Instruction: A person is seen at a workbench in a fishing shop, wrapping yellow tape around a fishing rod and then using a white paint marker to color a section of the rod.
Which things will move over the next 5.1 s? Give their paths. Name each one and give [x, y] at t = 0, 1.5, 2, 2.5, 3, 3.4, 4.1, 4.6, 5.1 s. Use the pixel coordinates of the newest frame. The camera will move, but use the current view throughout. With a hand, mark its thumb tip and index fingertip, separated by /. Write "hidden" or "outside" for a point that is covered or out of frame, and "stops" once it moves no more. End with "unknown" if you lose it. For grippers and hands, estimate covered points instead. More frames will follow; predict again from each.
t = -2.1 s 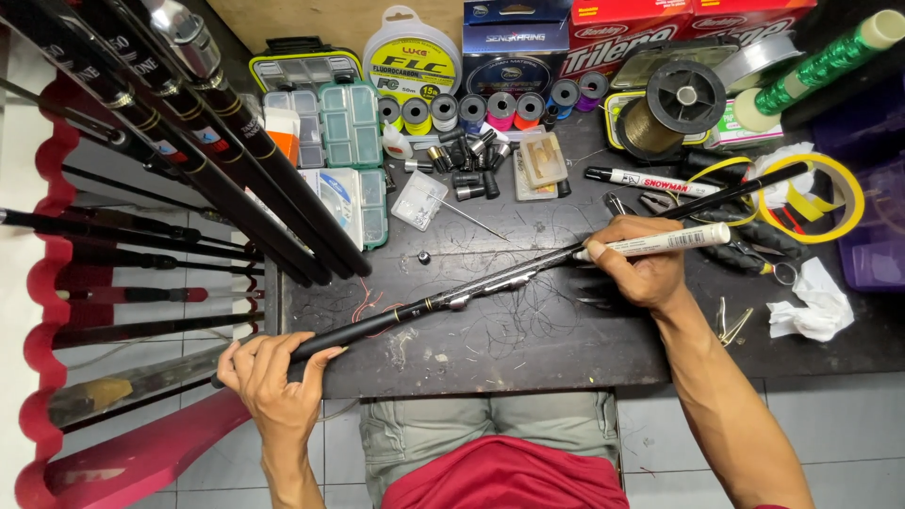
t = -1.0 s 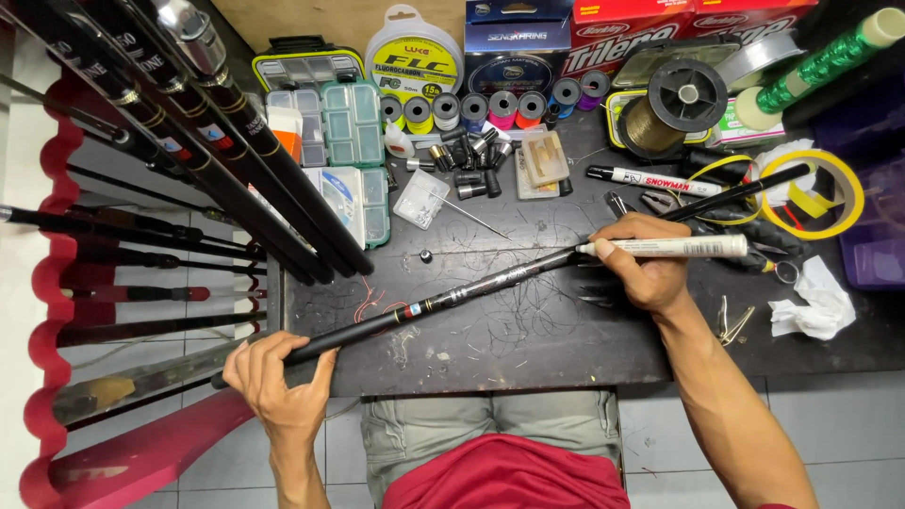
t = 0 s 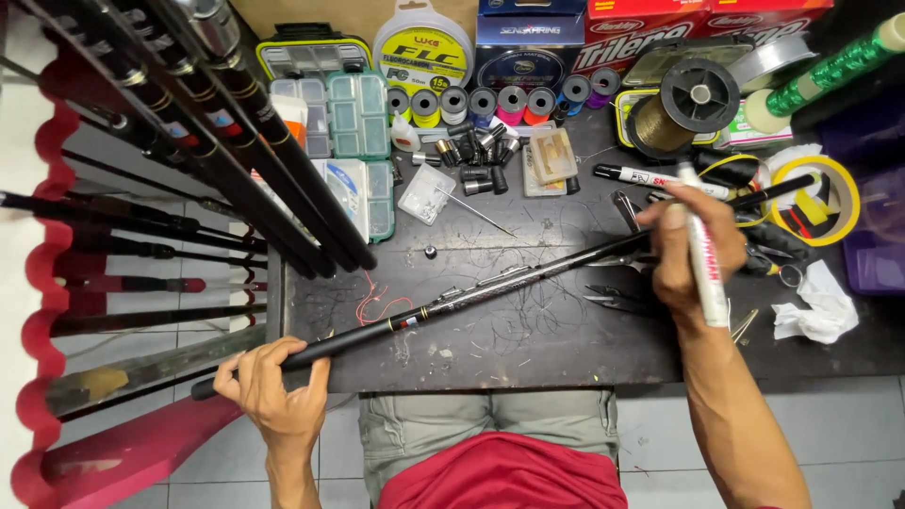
black telescopic fishing rod: [515, 280] [340, 446] [288, 458] [322, 413] [334, 399] [338, 398] [337, 391] [332, 396] [357, 383]
white paint marker: [703, 252] [685, 308] [642, 308] [685, 287] [644, 255] [626, 256] [614, 257] [614, 261] [624, 254]
right hand: [675, 210]/[672, 187] [650, 266]/[657, 250] [592, 273]/[604, 249] [621, 254]/[645, 225] [604, 231]/[604, 212] [574, 263]/[582, 224] [566, 264]/[578, 232] [566, 264]/[578, 233] [582, 249]/[587, 228]

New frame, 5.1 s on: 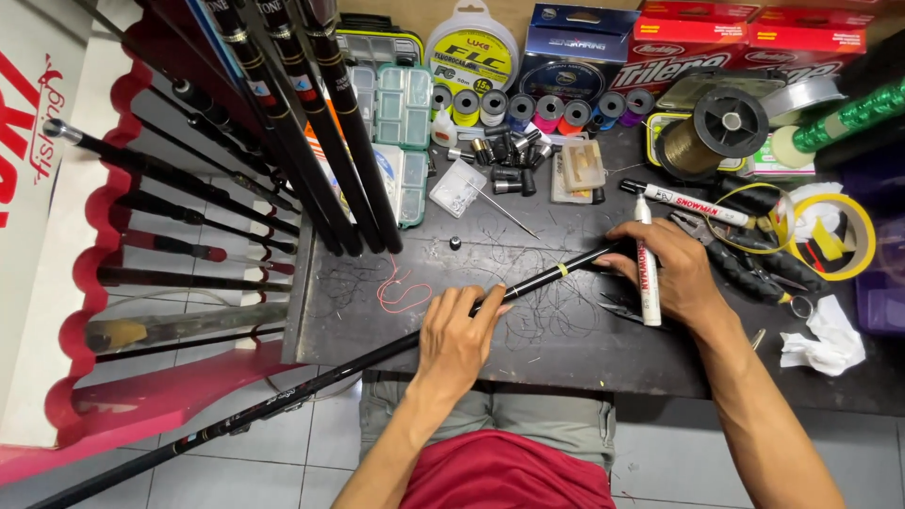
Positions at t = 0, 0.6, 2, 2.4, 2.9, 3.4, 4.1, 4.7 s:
white paint marker: [646, 263] [707, 260] [629, 271] [629, 270] [630, 272] [625, 278] stops
left hand: [505, 308]/[501, 291] [500, 324]/[489, 315] [491, 322]/[484, 306] stops
right hand: [605, 255]/[613, 234] [654, 256]/[671, 225] [561, 282]/[559, 278] [560, 274]/[561, 278] [563, 280]/[564, 284] stops

